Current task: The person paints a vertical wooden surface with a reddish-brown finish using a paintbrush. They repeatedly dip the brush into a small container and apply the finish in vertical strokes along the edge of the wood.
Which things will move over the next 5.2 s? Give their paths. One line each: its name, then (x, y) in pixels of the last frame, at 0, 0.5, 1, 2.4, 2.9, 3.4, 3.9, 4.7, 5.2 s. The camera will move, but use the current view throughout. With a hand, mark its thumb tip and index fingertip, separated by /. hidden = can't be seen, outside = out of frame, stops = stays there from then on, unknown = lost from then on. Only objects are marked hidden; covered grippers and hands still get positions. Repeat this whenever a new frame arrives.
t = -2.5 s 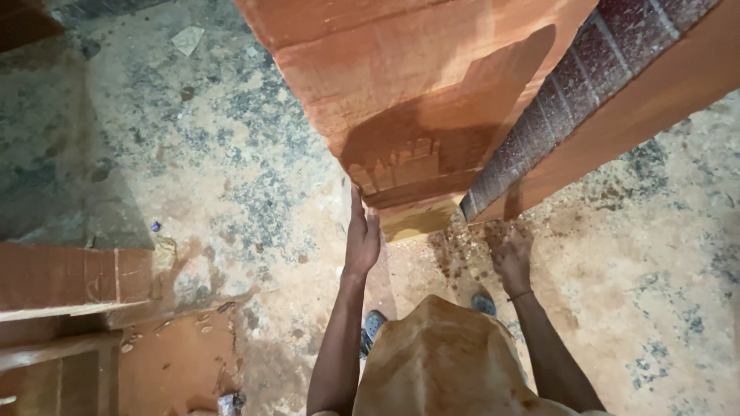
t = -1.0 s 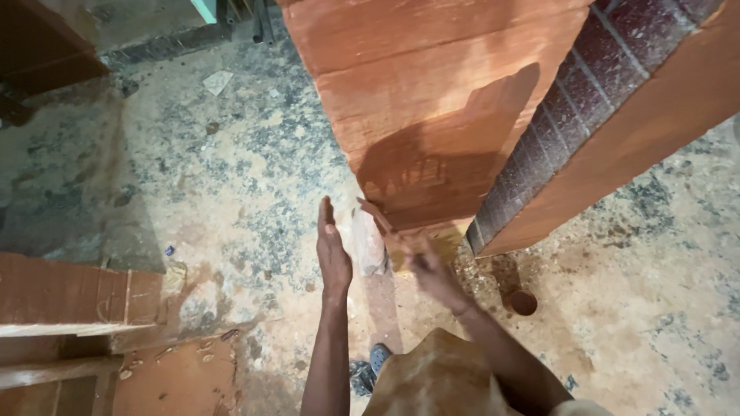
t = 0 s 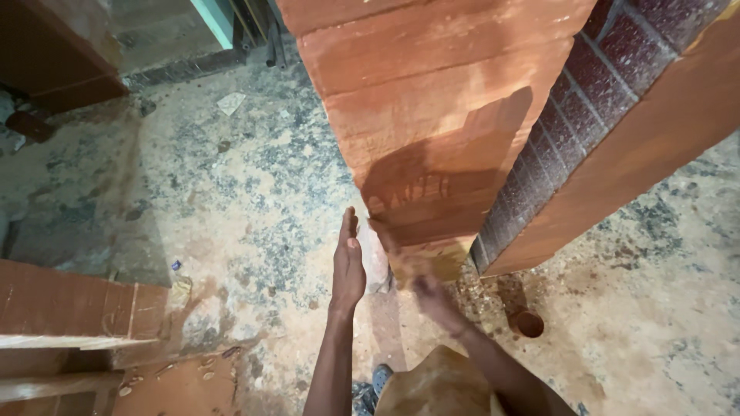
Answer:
wide paintbrush: (390, 243) (512, 213) (400, 217) (534, 179) (452, 187) (440, 164) (566, 152) (537, 158) (430, 164)
left hand: (352, 238)/(348, 210) (361, 233)/(358, 204) (328, 238)/(323, 207) (353, 231)/(356, 201) (368, 229)/(361, 200) (374, 229)/(358, 200) (373, 227)/(361, 200) (372, 229)/(365, 203) (370, 232)/(367, 208)
right hand: (402, 288)/(400, 270) (520, 258)/(520, 237) (435, 264)/(425, 249) (559, 237)/(552, 219) (462, 253)/(457, 233) (489, 218)/(467, 191) (575, 230)/(567, 210) (567, 224)/(554, 207) (441, 236)/(442, 214)

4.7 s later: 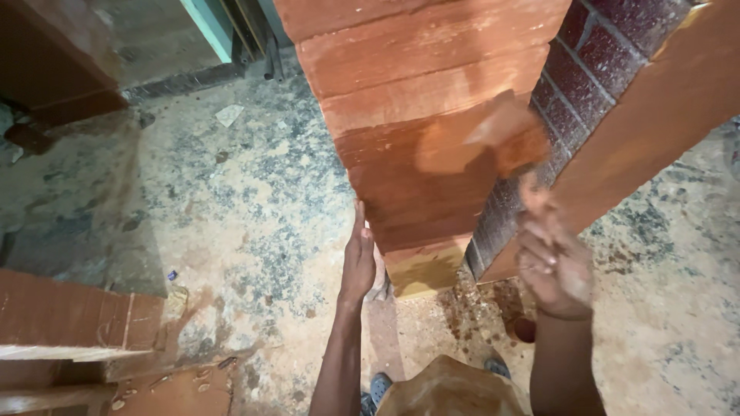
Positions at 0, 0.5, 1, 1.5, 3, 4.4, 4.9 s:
wide paintbrush: (523, 154) (421, 162) (435, 176) (511, 174) (465, 260) (458, 256) (519, 245)
left hand: (368, 228)/(360, 203) (365, 230)/(363, 208) (362, 263)/(367, 239) (368, 232)/(362, 203) (369, 231)/(357, 202) (370, 230)/(362, 207) (370, 233)/(360, 210)
right hand: (553, 216)/(540, 200) (433, 231)/(434, 211) (477, 228)/(460, 201) (514, 227)/(510, 219) (471, 293)/(479, 271) (455, 277)/(450, 264) (516, 269)/(518, 267)

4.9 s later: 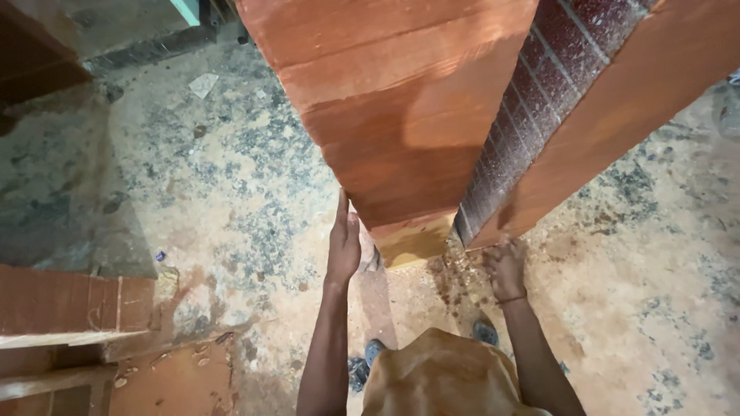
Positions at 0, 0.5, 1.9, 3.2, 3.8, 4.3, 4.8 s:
wide paintbrush: (506, 217) (359, 248) (523, 188) (452, 156) (545, 121) (428, 156) (399, 232)
left hand: (353, 215)/(342, 191) (330, 217)/(327, 194) (345, 211)/(341, 187) (343, 221)/(346, 200) stops
right hand: (504, 241)/(506, 239) (378, 273)/(374, 261) (523, 228)/(521, 219) (449, 218)/(447, 193) (543, 203)/(553, 179) (443, 215)/(441, 200) (413, 263)/(409, 250)

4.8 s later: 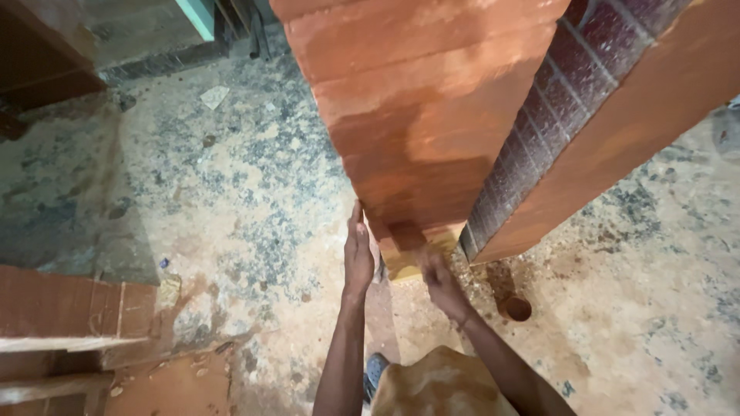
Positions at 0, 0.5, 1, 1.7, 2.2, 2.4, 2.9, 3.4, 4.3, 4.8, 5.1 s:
wide paintbrush: (412, 239) (393, 189) (417, 237) (449, 229) (511, 160) (550, 120) (481, 252) (424, 236) (444, 227) (465, 218) (434, 240)
left hand: (361, 224)/(358, 203) (350, 229)/(351, 208) (350, 230)/(351, 208) (365, 222)/(360, 199) (369, 218)/(361, 199) (372, 218)/(362, 198) (371, 221)/(361, 201) (373, 224)/(363, 203) (365, 224)/(361, 204) (368, 224)/(356, 204) (455, 282)/(452, 270)
right hand: (425, 271)/(421, 257) (406, 238)/(407, 229) (420, 264)/(418, 250) (457, 260)/(459, 250) (535, 222)/(530, 209) (559, 190)/(565, 169) (489, 270)/(490, 257) (424, 265)/(427, 251) (443, 258)/(447, 240) (477, 259)/(474, 239) (450, 288)/(448, 269)

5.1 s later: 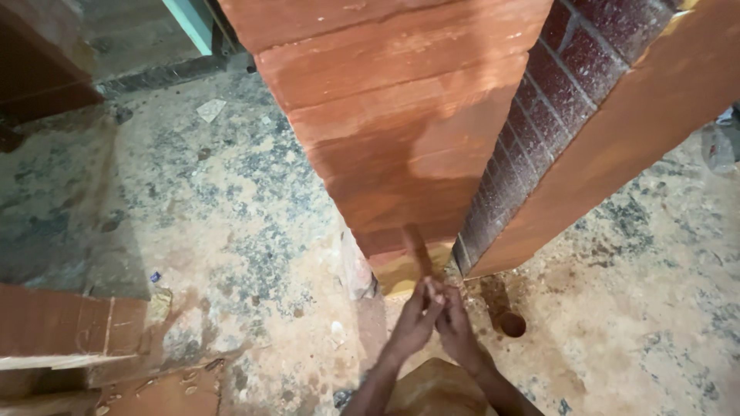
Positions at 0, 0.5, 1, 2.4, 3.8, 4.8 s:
wide paintbrush: (421, 257) (410, 257) (361, 242) (323, 284) (448, 249) (348, 190)
left hand: (441, 299)/(439, 287) (416, 282)/(417, 279) (375, 281)/(362, 264) (342, 300)/(330, 292) (447, 280)/(442, 263) (357, 237)/(346, 213)
right hand: (436, 306)/(435, 286) (457, 234)/(468, 193) (454, 233)/(462, 190) (482, 230)/(466, 184) (463, 232)/(464, 185) (454, 232)/(467, 186)

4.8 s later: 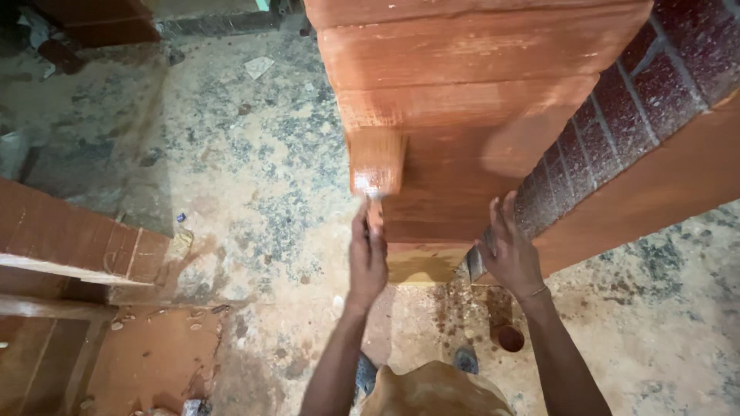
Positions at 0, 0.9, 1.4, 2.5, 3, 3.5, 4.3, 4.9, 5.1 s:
wide paintbrush: (376, 178) (424, 181) (430, 278) (439, 276) (485, 190) (462, 213) (487, 193) (430, 271) (428, 253)
left hand: (376, 227)/(370, 200) (417, 256)/(406, 209) (433, 295)/(429, 278) (437, 298)/(436, 288) (462, 254)/(458, 218) (444, 256)/(449, 234) (466, 261)/(459, 220) (429, 287)/(426, 281) (425, 274)/(421, 266)
right hand: (474, 241)/(498, 198) (479, 243)/(496, 197) (476, 245)/(497, 198) (486, 241)/(500, 196) (491, 245)/(495, 199) (489, 247)/(499, 201) stops

